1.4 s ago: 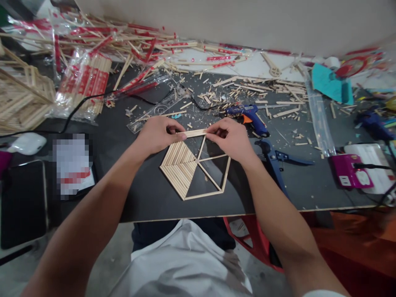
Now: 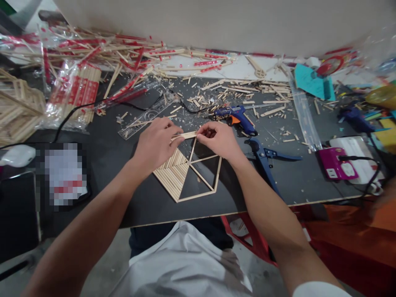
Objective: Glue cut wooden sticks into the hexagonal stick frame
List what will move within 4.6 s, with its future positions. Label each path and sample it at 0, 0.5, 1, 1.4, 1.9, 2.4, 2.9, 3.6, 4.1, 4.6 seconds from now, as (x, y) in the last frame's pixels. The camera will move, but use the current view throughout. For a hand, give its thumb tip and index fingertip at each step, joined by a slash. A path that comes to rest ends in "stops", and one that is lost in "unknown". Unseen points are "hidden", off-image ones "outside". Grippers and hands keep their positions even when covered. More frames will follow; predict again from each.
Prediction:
hexagonal wooden stick frame: (189, 163) (189, 163) (189, 163) (189, 163) (189, 163) (189, 163) (181, 154) stops
blue cutting pliers: (264, 158) (264, 158) (264, 158) (264, 158) (264, 158) (264, 158) (264, 158) (258, 170) (215, 157) (207, 154)
thin wooden stick: (187, 136) (192, 134) (191, 134) (191, 135) (191, 135) (186, 130) (181, 124) (179, 124) (191, 128) (189, 132)
left hand: (182, 138)/(181, 136) (186, 137)/(187, 141) (184, 139)/(187, 140) (187, 139)/(186, 139) (183, 141)/(186, 141) (177, 132)/(182, 132) (175, 128)/(180, 129) (173, 126)/(176, 125) (187, 136)/(187, 132) (191, 139)/(189, 136)
right hand: (198, 137)/(197, 137) (199, 137)/(199, 136) (197, 138)/(198, 136) (194, 139)/(197, 137) (193, 142)/(195, 139) (213, 152)/(213, 141) (191, 182)/(191, 169) (262, 179)/(264, 167) (215, 161)/(215, 173) (210, 159)/(211, 173)

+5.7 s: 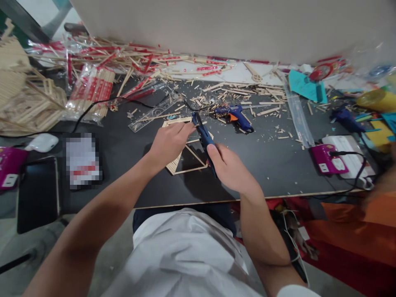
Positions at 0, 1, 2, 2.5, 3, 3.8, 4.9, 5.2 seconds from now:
blue cutting pliers: (206, 139) (202, 134) (236, 145) (257, 152) stops
blue hot glue gun: (236, 116) (236, 116) (236, 116) (236, 116) (239, 103) (210, 108) (201, 112) (200, 113)
thin wooden stick: (192, 125) (190, 125) (177, 112) stops
left hand: (194, 131)/(192, 129) (194, 129)/(192, 130) (174, 117)/(176, 118) (177, 121)/(181, 124) (174, 115)/(176, 118) stops
right hand: (208, 144)/(210, 160) (203, 142)/(205, 159) (233, 154)/(243, 153) (241, 131)/(248, 123) (243, 120)/(246, 107) (208, 121)/(213, 115) (205, 124)/(204, 118) (204, 124)/(203, 116)

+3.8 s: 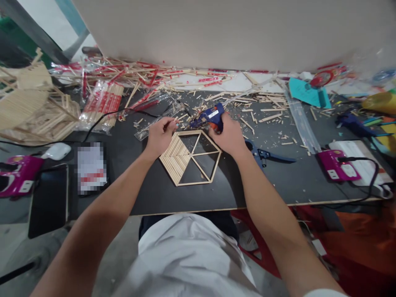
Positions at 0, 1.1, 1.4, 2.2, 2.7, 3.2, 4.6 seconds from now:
blue hot glue gun: (212, 116) (203, 121) (203, 121) (229, 117) (226, 118) (226, 118) (237, 121)
right hand: (210, 129)/(215, 123) (208, 131)/(206, 126) (207, 132)/(205, 123) (227, 127)/(228, 120) (226, 127)/(226, 121) (228, 128)/(226, 121) (202, 131)/(200, 133)

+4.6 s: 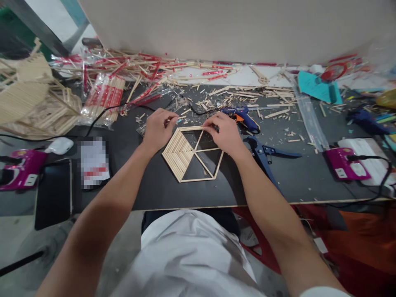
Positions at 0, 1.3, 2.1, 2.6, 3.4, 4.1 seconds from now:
thin wooden stick: (177, 118) (194, 129) (189, 130) (185, 131) (185, 131) (194, 130)
left hand: (177, 119)/(179, 121) (184, 131)/(182, 128) (178, 126)/(181, 127) (179, 129)/(180, 128) (177, 127)/(179, 126) (184, 134)/(173, 139)
right hand: (205, 127)/(203, 129) (204, 126)/(201, 127) (198, 128)/(198, 129) (188, 130)/(188, 135) (192, 126)/(191, 129) (212, 134)/(214, 134)

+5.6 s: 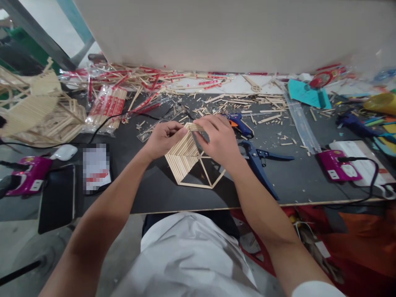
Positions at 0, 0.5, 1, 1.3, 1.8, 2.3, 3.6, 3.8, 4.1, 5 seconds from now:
hexagonal wooden stick frame: (199, 157) (199, 157) (199, 157) (200, 155) (201, 156) (202, 157) (198, 152) (197, 156) (194, 167) (183, 169)
thin wooden stick: (193, 129) (192, 129) (192, 129) (191, 129) (191, 130) (191, 130) (198, 128) (200, 129) (204, 139) (198, 137)
left hand: (188, 131)/(186, 136) (188, 132)/(184, 137) (188, 132)/(184, 137) (188, 132)/(186, 136) (189, 133)/(186, 139) (189, 134)/(184, 140) (186, 132)/(183, 136) (186, 133)/(183, 138) (188, 138)/(185, 143) (182, 133)/(178, 140)
right hand: (196, 131)/(190, 125) (196, 131)/(191, 127) (199, 131)/(195, 132) (200, 129)/(195, 134) (200, 129)/(194, 132) (198, 130)/(194, 133) (205, 128)/(207, 123) (226, 109)/(203, 128) (202, 138)/(197, 134) (250, 105)/(243, 102)

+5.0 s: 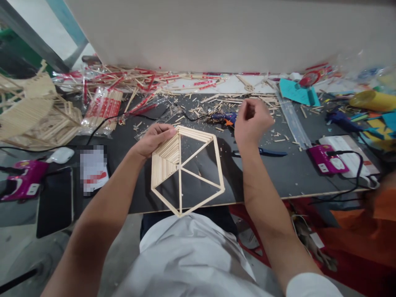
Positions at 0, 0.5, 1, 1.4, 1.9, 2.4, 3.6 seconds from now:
hexagonal wooden stick frame: (181, 167) (192, 153) (193, 156) (190, 159) stops
thin wooden stick: (194, 136) (193, 128) (191, 132) (187, 137) stops
left hand: (179, 132)/(176, 139) (182, 130)/(180, 134) (183, 130)/(182, 135) (177, 135)/(177, 138) (159, 129)/(161, 127) (167, 130)/(177, 129) unknown
right hand: (243, 105)/(237, 102) (202, 121)/(202, 124) (198, 131)/(198, 132) (195, 136)/(196, 136) (204, 133)/(201, 130) (198, 135)/(196, 135) (194, 139)/(192, 142)

